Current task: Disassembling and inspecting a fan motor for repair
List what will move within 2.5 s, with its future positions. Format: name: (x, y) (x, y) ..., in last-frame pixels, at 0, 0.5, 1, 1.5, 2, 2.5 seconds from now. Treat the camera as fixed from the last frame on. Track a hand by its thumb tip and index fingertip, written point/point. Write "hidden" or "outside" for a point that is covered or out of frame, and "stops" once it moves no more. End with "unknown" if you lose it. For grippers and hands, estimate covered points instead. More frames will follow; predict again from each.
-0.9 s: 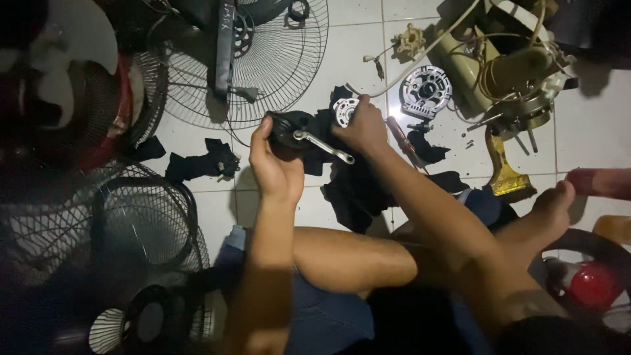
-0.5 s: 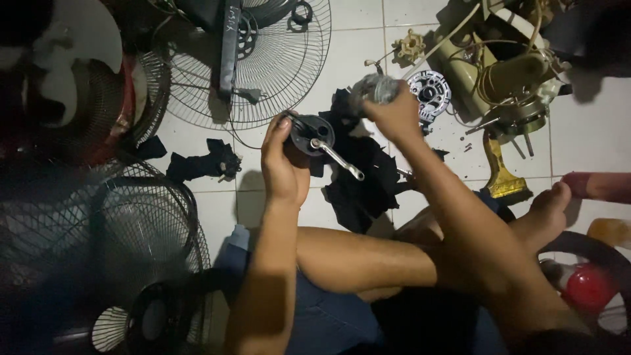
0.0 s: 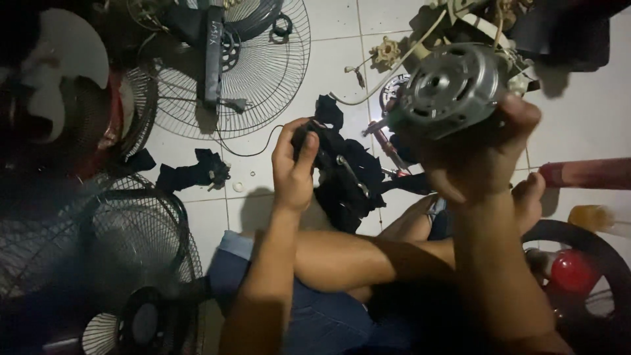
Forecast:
silver metal fan motor: (452, 89) (403, 124) (393, 148) (389, 153) (394, 157) (382, 166)
black round part with small metal wrench attached: (321, 150) (319, 156) (309, 173) (319, 177) (338, 186) (345, 193)
left hand: (311, 136)/(311, 125) (319, 149)/(312, 137) (308, 167)/(305, 155) (314, 172)/(306, 169) (374, 216)/(360, 176) (375, 224)/(363, 174)
right hand: (509, 97)/(449, 53) (449, 132)/(410, 92) (443, 160)/(401, 116) (438, 149)/(396, 130) (410, 152)/(387, 124) (403, 163)/(382, 110)

